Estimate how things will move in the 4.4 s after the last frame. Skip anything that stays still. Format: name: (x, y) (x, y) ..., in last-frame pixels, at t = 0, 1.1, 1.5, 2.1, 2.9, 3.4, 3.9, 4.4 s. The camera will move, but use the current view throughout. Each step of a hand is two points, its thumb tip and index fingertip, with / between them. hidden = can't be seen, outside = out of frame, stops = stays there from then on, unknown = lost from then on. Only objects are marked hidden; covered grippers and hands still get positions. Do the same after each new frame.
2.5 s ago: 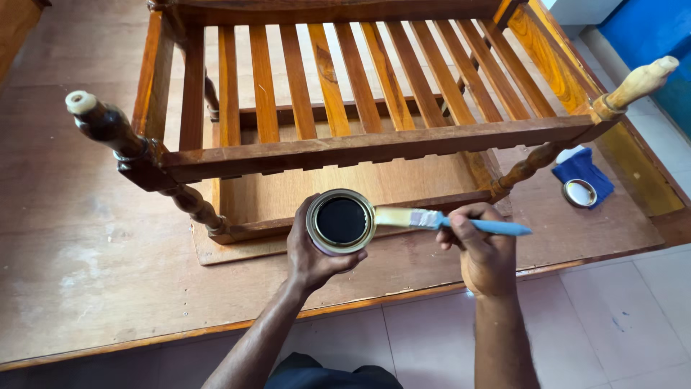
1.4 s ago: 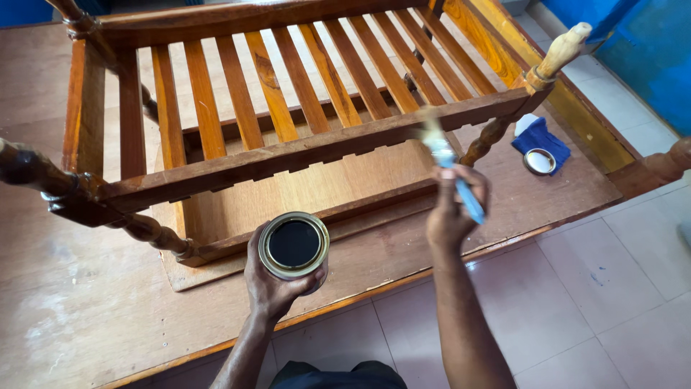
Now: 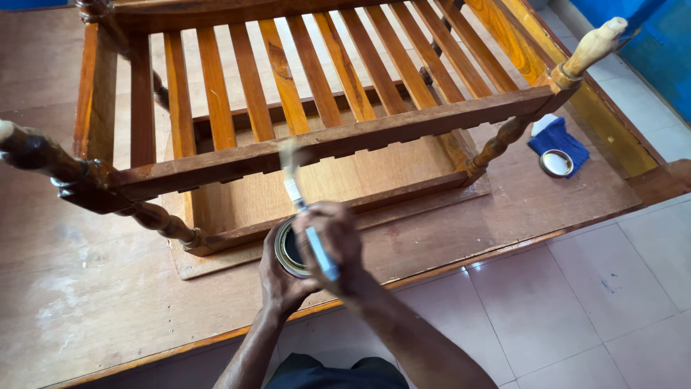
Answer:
open tin of dark varnish: (296, 249) (306, 241) (324, 239) (351, 234) (376, 218) (388, 207) (388, 204) (393, 209)
blue-handled paintbrush: (309, 218) (337, 216) (493, 172) (500, 173) (460, 218) (483, 212) (482, 175) (496, 164)
left hand: (332, 281)/(280, 223) (334, 270)/(281, 220) (348, 267)/(298, 216) (374, 266)/(329, 209) (398, 253)/(353, 191) (410, 243)/(369, 179) (412, 237)/(365, 175) (419, 242)/(369, 178)
right hand: (302, 223)/(306, 220) (334, 211)/(340, 207) (483, 170)/(492, 171) (493, 172)/(500, 172) (450, 213)/(453, 216) (485, 206)/(481, 210) (483, 181)/(485, 174) (485, 166)/(496, 164)

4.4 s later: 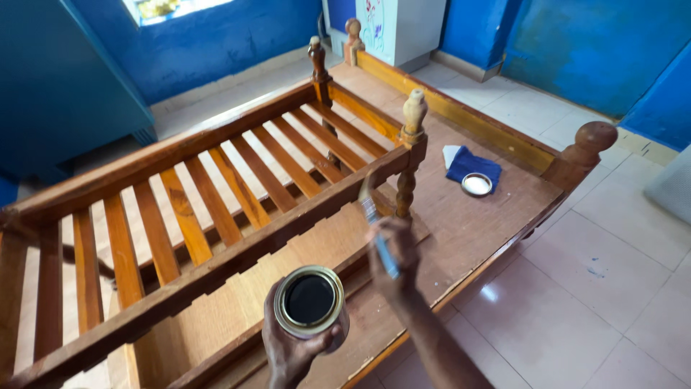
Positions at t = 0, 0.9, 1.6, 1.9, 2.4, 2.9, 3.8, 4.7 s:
open tin of dark varnish: (310, 303) (316, 303) (366, 255) (380, 245) (381, 246) (371, 249) stops
blue-handled paintbrush: (377, 229) (393, 225) (421, 213) (431, 207) (431, 201) (465, 186) (440, 185) (447, 203)
left hand: (340, 327)/(282, 280) (345, 332)/(294, 281) (397, 283)/(340, 232) (409, 272)/(357, 219) (410, 275)/(359, 222) (400, 280)/(349, 227) stops
right hand: (370, 233)/(376, 230) (392, 231)/(393, 227) (414, 213)/(419, 208) (426, 208)/(431, 204) (425, 207)/(432, 203) (462, 187)/(462, 185) (448, 190)/(448, 192) (453, 196)/(455, 198)

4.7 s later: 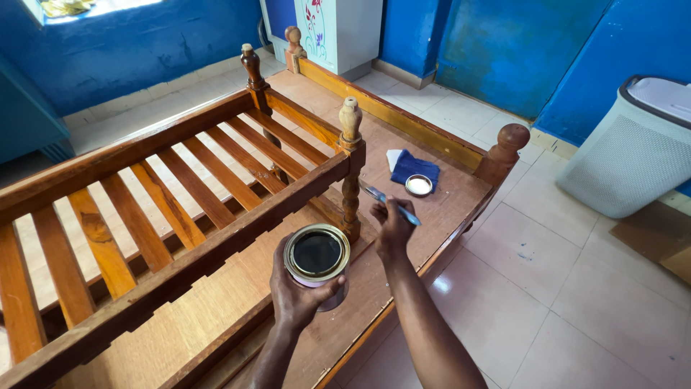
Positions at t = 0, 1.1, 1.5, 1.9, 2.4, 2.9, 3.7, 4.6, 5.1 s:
open tin of dark varnish: (316, 255) (331, 254) (327, 256) (324, 258) (324, 263) (318, 266) (259, 321) outside outside
blue-handled paintbrush: (389, 202) (400, 175) (393, 204) (404, 176) (367, 203) (361, 196) (314, 276) (176, 337) outside
left hand: (345, 281)/(291, 236) (359, 280)/(312, 233) (356, 283)/(306, 235) (353, 282)/(303, 236) (353, 289)/(306, 242) (347, 294)/(297, 247) (289, 346)/(231, 299) outside outside
right hand: (393, 195)/(396, 197) (405, 173)/(404, 174) (396, 198)/(396, 200) (410, 174)/(413, 175) (366, 203)/(370, 197) (359, 201)/(363, 195) (310, 268)/(314, 270) (169, 327)/(178, 328) outside

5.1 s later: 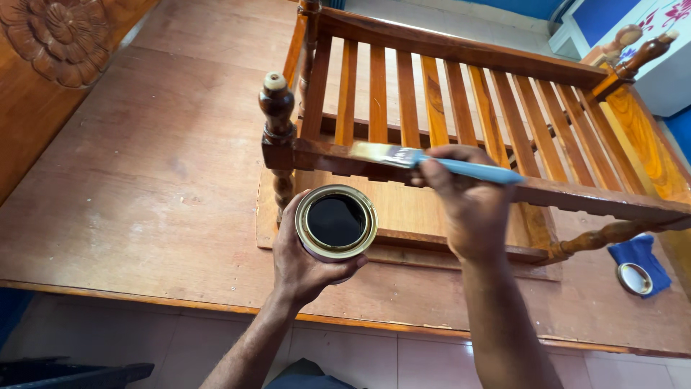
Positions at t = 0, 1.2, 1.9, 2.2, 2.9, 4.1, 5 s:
open tin of dark varnish: (336, 223) (329, 222) (340, 221) (365, 219) (381, 227) (388, 230) (354, 234)
blue-handled paintbrush: (434, 163) (393, 100) (417, 132) (451, 119) (430, 128) (494, 133) (370, 190)
left hand: (364, 259)/(313, 191) (353, 255)/(309, 194) (365, 253)/(323, 193) (389, 251)/(348, 191) (403, 259)/(361, 198) (413, 264)/(373, 202) (388, 262)/(345, 203)
right hand: (432, 164)/(431, 158) (374, 98)/(384, 112) (412, 121)/(422, 138) (445, 111)/(445, 123) (413, 122)/(421, 132) (485, 128)/(488, 129) (362, 191)/(373, 179)

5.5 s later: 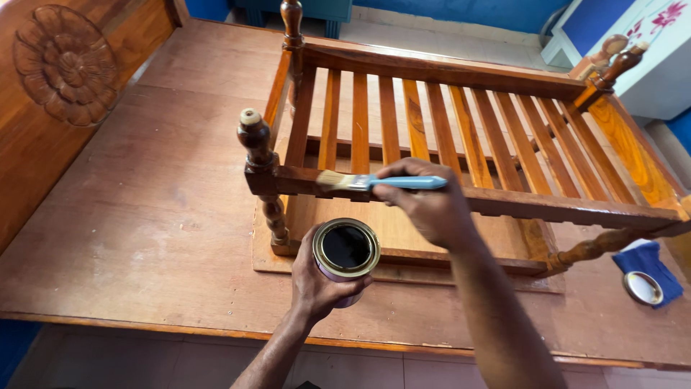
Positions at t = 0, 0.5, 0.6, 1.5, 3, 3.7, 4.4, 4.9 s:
open tin of dark varnish: (345, 250) (365, 255) (371, 255) (393, 260) (436, 264) (451, 267) (464, 273) (464, 275)
blue-handled paintbrush: (381, 182) (573, 184) (540, 183) (496, 162) (676, 201) (604, 226) (605, 238) (560, 265)
left hand: (371, 278)/(328, 224) (391, 286)/(351, 229) (396, 287)/(357, 229) (415, 294)/(374, 231) (456, 304)/(419, 232) (472, 308)/(437, 237) (482, 316)/(447, 239) (480, 320)/(445, 240)
right hand: (379, 188)/(377, 181) (551, 172)/(558, 178) (523, 173)/(533, 188) (479, 160)/(477, 168) (648, 184)/(648, 202) (583, 230)/(587, 219) (599, 237)/(605, 232) (551, 254)/(551, 270)

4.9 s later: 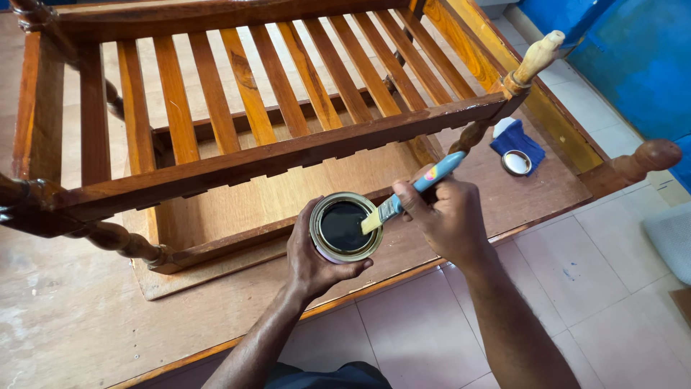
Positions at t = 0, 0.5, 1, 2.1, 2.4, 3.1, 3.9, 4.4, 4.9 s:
open tin of dark varnish: (345, 227) (345, 228) (349, 219) (351, 227) (352, 227) (354, 229) (356, 230) (358, 230) (366, 226)
blue-handled paintbrush: (412, 191) (435, 185) (474, 161) (497, 95) (503, 100) (514, 94) (470, 102) (493, 91) (536, 92)
left hand: (370, 265)/(320, 198) (370, 265)/(321, 199) (374, 256)/(325, 189) (377, 263)/(327, 198) (378, 263)/(329, 197) (380, 264)/(332, 200) (382, 265)/(336, 202) (383, 265)/(336, 201) (391, 260)/(343, 197)
right hand: (400, 185)/(408, 198) (418, 181)/(424, 199) (490, 145)/(477, 154) (502, 78)/(500, 94) (502, 86)/(502, 99) (517, 77)/(516, 88) (468, 85)/(469, 104) (479, 84)/(482, 98) (533, 82)/(533, 93)

